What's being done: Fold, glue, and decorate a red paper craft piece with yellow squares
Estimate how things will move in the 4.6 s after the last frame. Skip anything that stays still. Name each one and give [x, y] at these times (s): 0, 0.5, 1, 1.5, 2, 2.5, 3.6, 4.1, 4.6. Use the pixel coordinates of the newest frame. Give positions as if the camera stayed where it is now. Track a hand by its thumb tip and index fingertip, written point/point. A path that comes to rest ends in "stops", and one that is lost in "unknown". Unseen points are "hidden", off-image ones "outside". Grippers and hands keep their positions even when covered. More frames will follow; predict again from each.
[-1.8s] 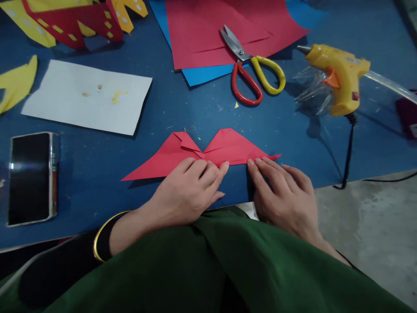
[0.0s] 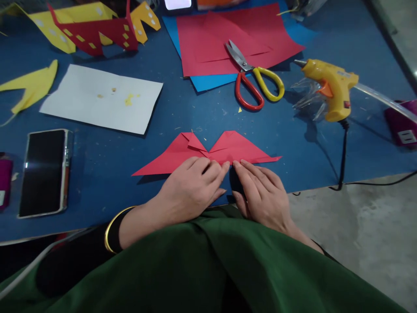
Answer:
left hand: [227, 190]/[228, 164] [196, 168]/[197, 168] [195, 164]/[193, 169] [192, 164]/[190, 170] [185, 164]/[181, 170] [179, 165]/[173, 172] [164, 168]/[161, 176] [163, 168]/[159, 177] [158, 168]/[155, 176]
right hand: [235, 188]/[235, 164] [217, 196]/[219, 167] [211, 195]/[213, 166] [209, 193]/[209, 167] [204, 192]/[202, 168] [196, 196]/[194, 170] [191, 196]/[185, 171] [181, 198]/[176, 171] [174, 199]/[171, 172]

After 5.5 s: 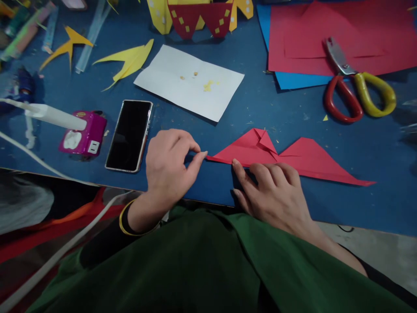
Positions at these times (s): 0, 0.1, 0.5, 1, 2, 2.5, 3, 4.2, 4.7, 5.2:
left hand: [204, 153]/[203, 155] [217, 170]/[221, 160] [226, 184]/[229, 162] [222, 185]/[214, 157] [246, 207]/[233, 164] [246, 201]/[236, 162] [229, 189]/[221, 158] [256, 204]/[255, 166] [263, 205]/[265, 167] [272, 208]/[275, 170]
right hand: [236, 187]/[236, 162] [236, 186]/[236, 162] [239, 185]/[236, 161] [239, 184]/[235, 160] [244, 199]/[253, 167] [246, 198]/[251, 167] [248, 197]/[255, 166] [259, 199]/[265, 168] [272, 199]/[285, 166] [282, 200]/[299, 167]

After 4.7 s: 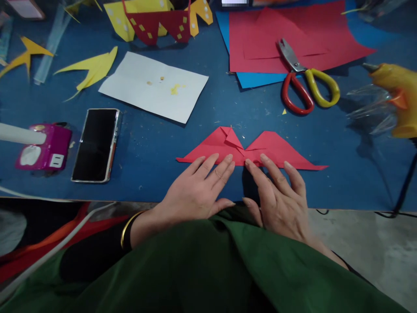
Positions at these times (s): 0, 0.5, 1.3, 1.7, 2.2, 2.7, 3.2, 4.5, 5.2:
left hand: [235, 201]/[234, 164] [243, 203]/[244, 166] [263, 212]/[266, 168] [270, 205]/[270, 166] [268, 203]/[271, 166] [230, 170]/[234, 168] [227, 166]/[228, 165] [226, 157]/[223, 160] [225, 152]/[219, 157]
right hand: [242, 194]/[247, 161] [251, 194]/[259, 161] [271, 196]/[279, 164] [287, 193]/[299, 162] [309, 189]/[323, 163] [280, 176]/[266, 174] [255, 164]/[248, 170] [249, 159]/[250, 162] [248, 159]/[251, 162]

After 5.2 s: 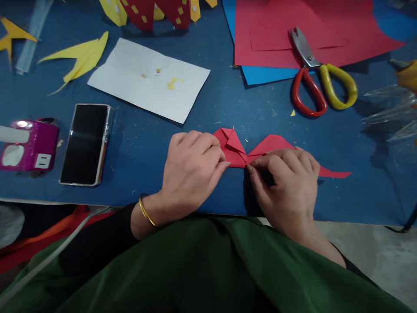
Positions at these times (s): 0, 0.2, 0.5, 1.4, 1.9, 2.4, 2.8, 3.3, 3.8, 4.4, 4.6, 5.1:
folded red paper piece: [247, 158] [247, 158] [247, 159] [247, 159] [247, 157] [247, 157] [247, 156] [246, 156] [247, 155] [251, 153] stops
left hand: [226, 157]/[219, 162] [225, 157]/[218, 161] [239, 174]/[242, 168] [250, 190]/[256, 169] [257, 196]/[251, 176] [262, 201]/[266, 165] [262, 199]/[267, 165] [267, 201]/[279, 164] [269, 200]/[279, 163] [279, 210]/[293, 163] stops
right hand: [251, 165]/[253, 168] [253, 164]/[253, 169] [252, 164]/[252, 166] [269, 161]/[268, 159] [276, 161]/[276, 161] [277, 162]/[276, 161] [290, 161]/[289, 160] [289, 160]/[290, 161] [302, 164]/[302, 161] [307, 163]/[308, 162] [316, 164]/[317, 162] [321, 165]/[329, 159]

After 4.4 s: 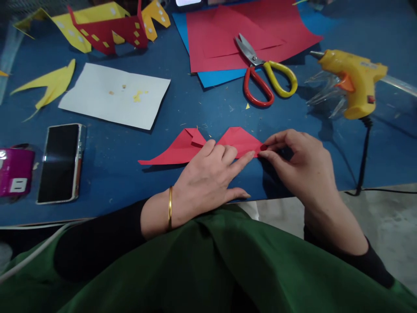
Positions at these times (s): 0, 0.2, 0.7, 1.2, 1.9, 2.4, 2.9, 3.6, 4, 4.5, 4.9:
folded red paper piece: [218, 149] [218, 147] [218, 146] [217, 146] [218, 147] [213, 151] [214, 152] [212, 154] stops
left hand: [248, 196]/[253, 151] [247, 196]/[253, 151] [246, 196]/[253, 151] [249, 196]/[251, 150] [243, 193]/[245, 149] [232, 204]/[226, 158] [227, 195]/[225, 158] [199, 164]/[198, 159] [192, 156]/[190, 162] [183, 156]/[178, 163] [164, 155]/[161, 163]
right hand: [265, 149]/[266, 148] [272, 149]/[274, 147] [278, 149]/[283, 143] [258, 179]/[251, 156] [243, 187]/[250, 153] [221, 189]/[231, 155] [256, 179]/[271, 150] [216, 188]/[219, 159] [202, 193]/[209, 161] [200, 193]/[204, 160] [202, 192]/[205, 160]

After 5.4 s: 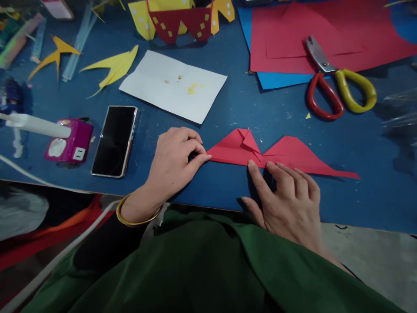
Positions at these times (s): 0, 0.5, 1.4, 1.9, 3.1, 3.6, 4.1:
left hand: [209, 153]/[202, 157] [208, 153]/[201, 157] [199, 152]/[191, 157] [194, 151]/[191, 154] [199, 181]/[206, 155] [207, 186]/[209, 157] [203, 186]/[209, 158]
right hand: [243, 194]/[253, 164] [242, 192]/[248, 163] [213, 189]/[217, 157] [207, 187]/[208, 157] [212, 180]/[211, 158] [231, 184]/[228, 161] [232, 184]/[229, 160]

